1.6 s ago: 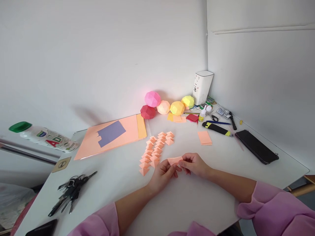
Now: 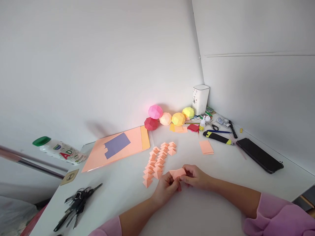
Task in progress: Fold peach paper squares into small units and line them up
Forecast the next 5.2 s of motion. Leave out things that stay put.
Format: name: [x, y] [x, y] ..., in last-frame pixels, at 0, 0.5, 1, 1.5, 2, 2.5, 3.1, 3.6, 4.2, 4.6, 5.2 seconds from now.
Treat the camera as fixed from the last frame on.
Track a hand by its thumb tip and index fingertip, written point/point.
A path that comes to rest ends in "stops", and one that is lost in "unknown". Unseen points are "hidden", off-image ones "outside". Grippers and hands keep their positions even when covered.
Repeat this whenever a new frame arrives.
left hand: [182, 177]/[180, 185] [178, 176]/[174, 181] [178, 173]/[171, 175] [177, 173]/[178, 167] [180, 177]/[181, 178] [181, 179]/[180, 175] [179, 178]/[178, 171] [179, 178]/[180, 169] [178, 179]/[180, 167] [179, 178]/[182, 170] [179, 180]/[182, 169]
right hand: [180, 179]/[183, 178] [182, 173]/[183, 176] [181, 177]/[183, 177] [184, 176]/[179, 159] [183, 174]/[186, 177] [183, 178]/[189, 179] [183, 178]/[189, 178] [183, 176]/[188, 179] [183, 175]/[189, 177] [183, 174]/[184, 175] [183, 177]/[186, 180]

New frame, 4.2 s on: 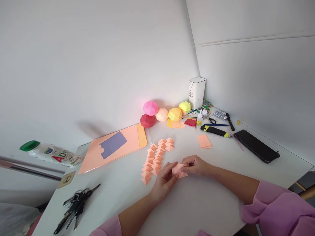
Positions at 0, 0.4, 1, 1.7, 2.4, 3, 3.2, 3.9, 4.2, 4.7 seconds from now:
left hand: [177, 174]/[178, 162] [178, 173]/[180, 165] [178, 175]/[180, 164] [178, 174]/[183, 166] [179, 175]/[185, 175] [180, 175]/[185, 174] [178, 172]/[180, 167] [178, 172]/[178, 167] [177, 172]/[177, 167] [178, 172]/[180, 171]
right hand: [181, 170]/[188, 171] [181, 169]/[183, 170] [182, 172]/[185, 174] [181, 169]/[184, 166] [181, 169]/[182, 168] [182, 168]/[182, 169] [182, 165]/[182, 167] [180, 170]/[178, 169] [181, 171]/[178, 170] [181, 172]/[180, 172]

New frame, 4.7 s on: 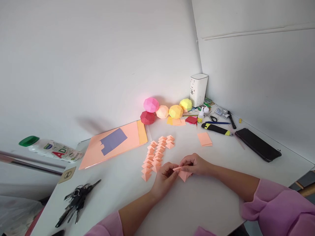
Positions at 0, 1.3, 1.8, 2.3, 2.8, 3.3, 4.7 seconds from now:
left hand: [178, 169]/[180, 169] [177, 168]/[177, 171] [178, 170]/[176, 174] [174, 169]/[172, 173] [178, 170]/[176, 174] [172, 164]/[171, 167] [176, 172]/[179, 161]

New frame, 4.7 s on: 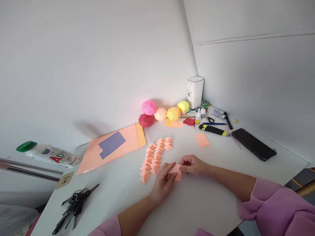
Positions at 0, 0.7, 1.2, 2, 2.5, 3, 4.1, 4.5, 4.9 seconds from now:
left hand: [174, 173]/[177, 163] [175, 171]/[179, 166] [177, 172]/[180, 177] [177, 173]/[169, 183] [178, 173]/[169, 183] [177, 171]/[168, 183] [177, 169]/[176, 172] [177, 169]/[176, 172] [175, 170]/[175, 175]
right hand: [179, 170]/[182, 170] [180, 166]/[181, 167] [180, 168]/[181, 165] [180, 169]/[182, 168] [180, 169]/[182, 169] [181, 162]/[181, 165] [179, 169]/[176, 170] stops

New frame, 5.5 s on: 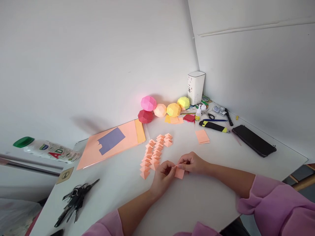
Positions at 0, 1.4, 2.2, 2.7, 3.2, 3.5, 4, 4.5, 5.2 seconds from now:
peach paper square: [179, 172] [179, 173] [201, 191] [187, 174] [178, 164] [176, 160] [177, 161] stops
left hand: [175, 166]/[176, 170] [177, 168]/[175, 173] [192, 193]/[200, 198] unknown
right hand: [178, 167]/[179, 169] [181, 168]/[180, 169] [171, 169]/[171, 173] [190, 171]/[190, 184] [182, 151]/[182, 158] [179, 157]/[184, 162] [179, 156]/[185, 160] [179, 158]/[186, 163] [179, 159]/[177, 156]

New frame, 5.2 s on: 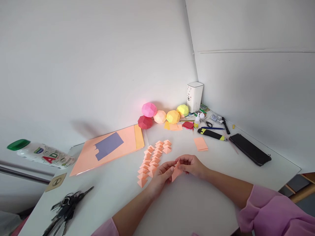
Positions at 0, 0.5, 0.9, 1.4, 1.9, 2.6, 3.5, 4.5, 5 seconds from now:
right hand: [178, 166]/[176, 163] [179, 165]/[182, 170] [178, 165]/[182, 171] [178, 165]/[183, 170] [178, 165]/[180, 168] [179, 167]/[178, 167] [178, 168]/[176, 167] [177, 167]/[176, 166] [177, 169]/[176, 170]

